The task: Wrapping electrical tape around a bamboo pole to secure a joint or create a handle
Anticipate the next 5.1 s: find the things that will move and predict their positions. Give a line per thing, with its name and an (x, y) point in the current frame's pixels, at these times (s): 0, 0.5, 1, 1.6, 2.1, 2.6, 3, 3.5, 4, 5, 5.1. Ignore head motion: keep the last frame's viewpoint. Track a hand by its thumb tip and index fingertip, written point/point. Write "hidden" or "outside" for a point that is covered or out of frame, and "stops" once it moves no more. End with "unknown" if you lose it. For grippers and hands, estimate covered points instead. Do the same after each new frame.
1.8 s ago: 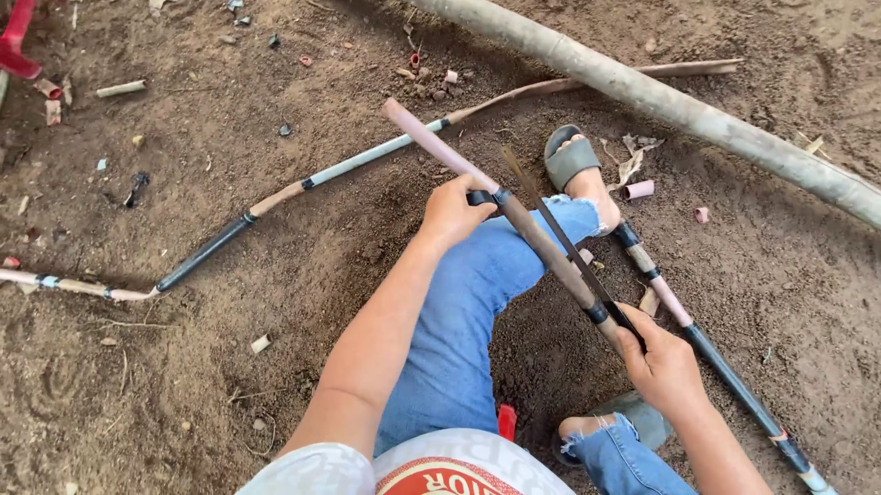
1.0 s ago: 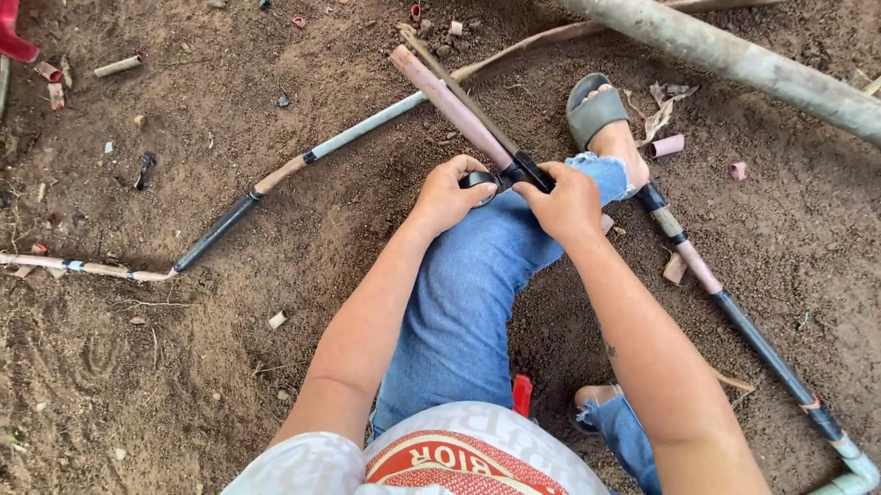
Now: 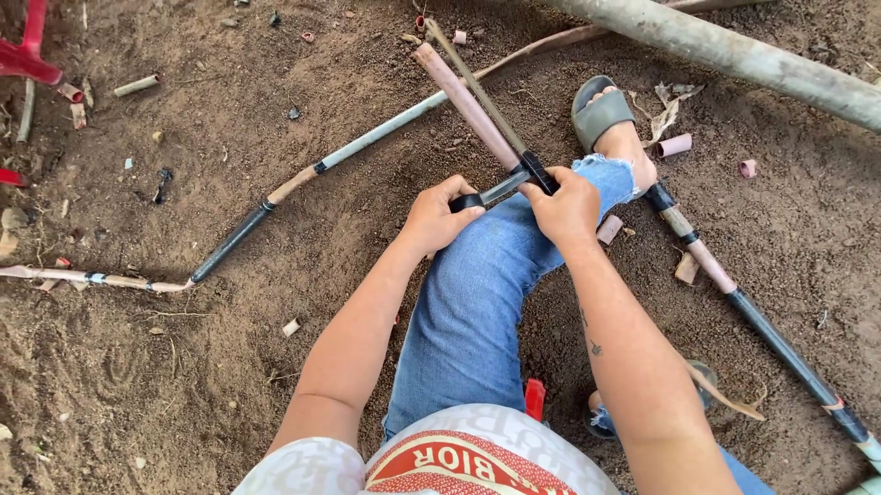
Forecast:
bamboo stick with pink pipe end: (534, 183) (561, 225) (558, 228) stops
saw blade with black taped handle: (493, 110) (552, 118) (544, 231) (519, 254) (519, 253) (527, 245) (513, 245) (513, 248) (510, 244) (506, 235) (505, 239)
left hand: (479, 210)/(478, 195) (484, 206)/(481, 196) (479, 221)/(481, 201) (477, 222)/(479, 212) stops
right hand: (527, 188)/(539, 180) (585, 208)/(582, 209) (613, 322)/(601, 278) (584, 335)/(567, 288) (576, 329)/(561, 282) (580, 315)/(566, 267) (573, 323)/(560, 273) (571, 333)/(559, 279) (560, 322)/(551, 271) (553, 309)/(546, 259) (554, 310)/(545, 260)

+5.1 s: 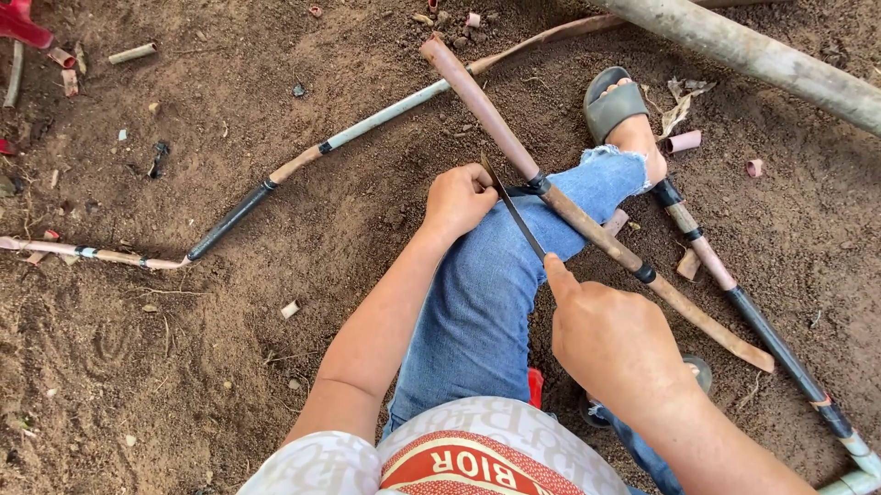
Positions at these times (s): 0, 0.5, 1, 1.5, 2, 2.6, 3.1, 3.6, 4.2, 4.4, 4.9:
bamboo stick with pink pipe end: (582, 221) (582, 221) (582, 221) (582, 221) (582, 221) (594, 219) (598, 213) (624, 207) (612, 204) (612, 204) (621, 231)
saw blade with black taped handle: (523, 227) (527, 223) (525, 223) (521, 220) (585, 224) (648, 186) (703, 162) (774, 162) (803, 168) (808, 169) (860, 193)
black electrical tape roll: (480, 184) (480, 182) (479, 182) (478, 184) (456, 189) (464, 197) (458, 220) hidden hidden hidden hidden
left hand: (487, 195)/(489, 194) (485, 194)/(490, 193) (487, 196)/(490, 189) (486, 194)/(490, 189) (456, 193)/(460, 191) (462, 195)/(464, 181) (462, 219)/(457, 207) (533, 133)/(525, 130) (558, 164)/(562, 150) (550, 169)/(560, 155) (582, 224)/(576, 198)
right hand: (572, 302)/(563, 250) (572, 297)/(566, 247) (573, 287)/(556, 257) (565, 274)/(547, 244) (687, 340)/(675, 281) (730, 325)/(744, 275) (750, 311)/(784, 260) (725, 286)/(751, 240) (730, 288)/(758, 241) (734, 289)/(761, 241) (760, 305)/(791, 259)

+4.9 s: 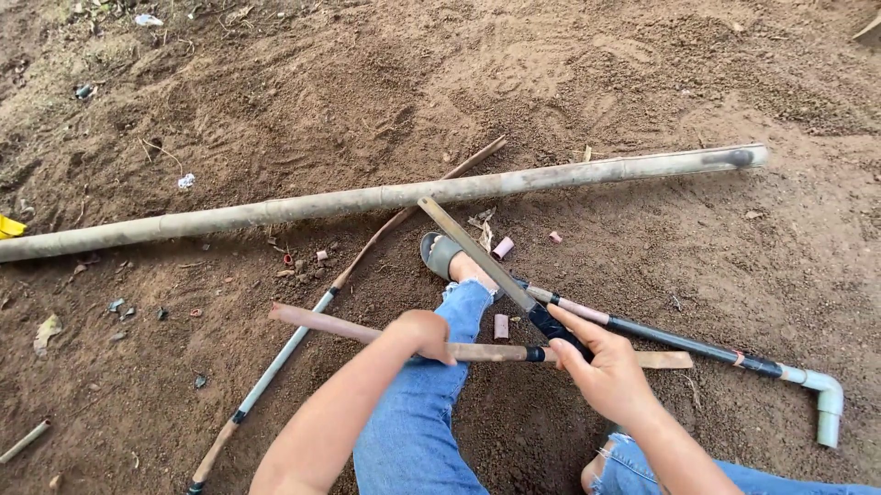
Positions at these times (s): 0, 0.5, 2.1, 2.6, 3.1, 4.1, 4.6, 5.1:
bamboo stick with pink pipe end: (475, 352) (484, 344) (238, 157) (229, 183) (304, 187) (311, 190) (338, 185) (344, 158)
saw blade with black taped handle: (496, 271) (643, 249) (563, 376) stops
left hand: (449, 363)/(437, 347) (451, 353)/(446, 343) (230, 178)/(285, 167) (232, 208)/(280, 181) (336, 228)/(365, 198) (375, 232)/(381, 201) (396, 231)/(407, 204) (399, 221)/(426, 197)
right hand: (560, 349)/(553, 310) (714, 345)/(708, 288) unknown

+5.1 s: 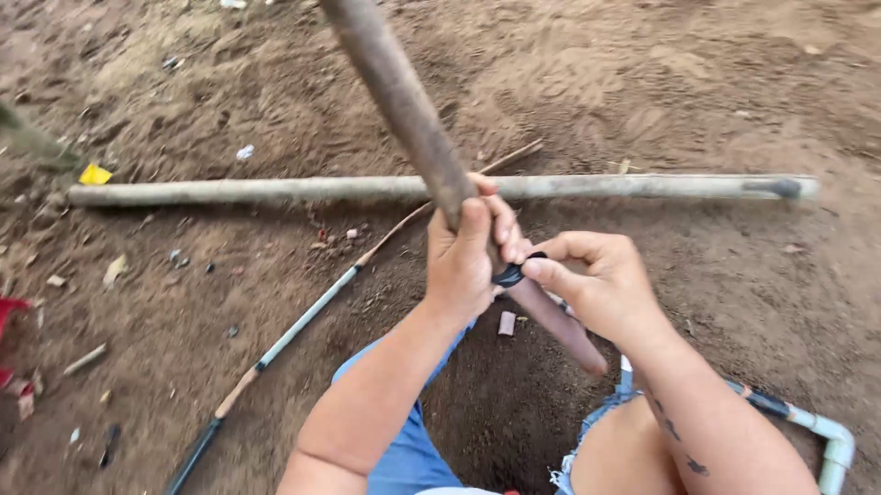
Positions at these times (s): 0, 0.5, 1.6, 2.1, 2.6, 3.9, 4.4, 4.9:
bamboo stick with pink pipe end: (427, 144) (440, 126) (530, 134) (486, 136) (464, 135) hidden (521, 199) (478, 181)
left hand: (468, 204)/(493, 188) (481, 195)/(507, 181) (504, 149)/(531, 141) (459, 141)/(504, 149) (439, 141)/(486, 128) unknown
right hand: (535, 277)/(537, 277) (520, 266)/(527, 264) (540, 248)/(546, 245) (551, 199)/(543, 200) (504, 293)/(474, 270) unknown

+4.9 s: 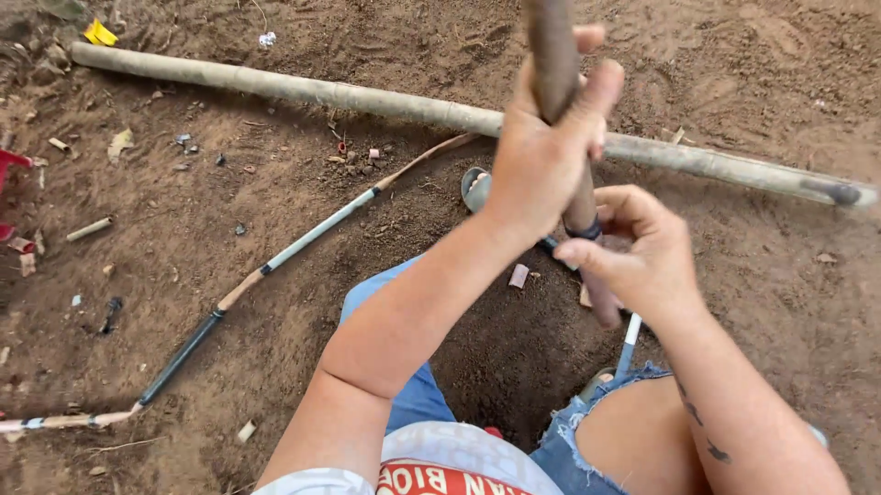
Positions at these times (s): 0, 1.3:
bamboo stick with pink pipe end: (557, 96) (486, 86)
left hand: (605, 75)/(608, 36) (549, 95)/(537, 61)
right hand: (564, 258)/(584, 209) (541, 257)/(564, 188)

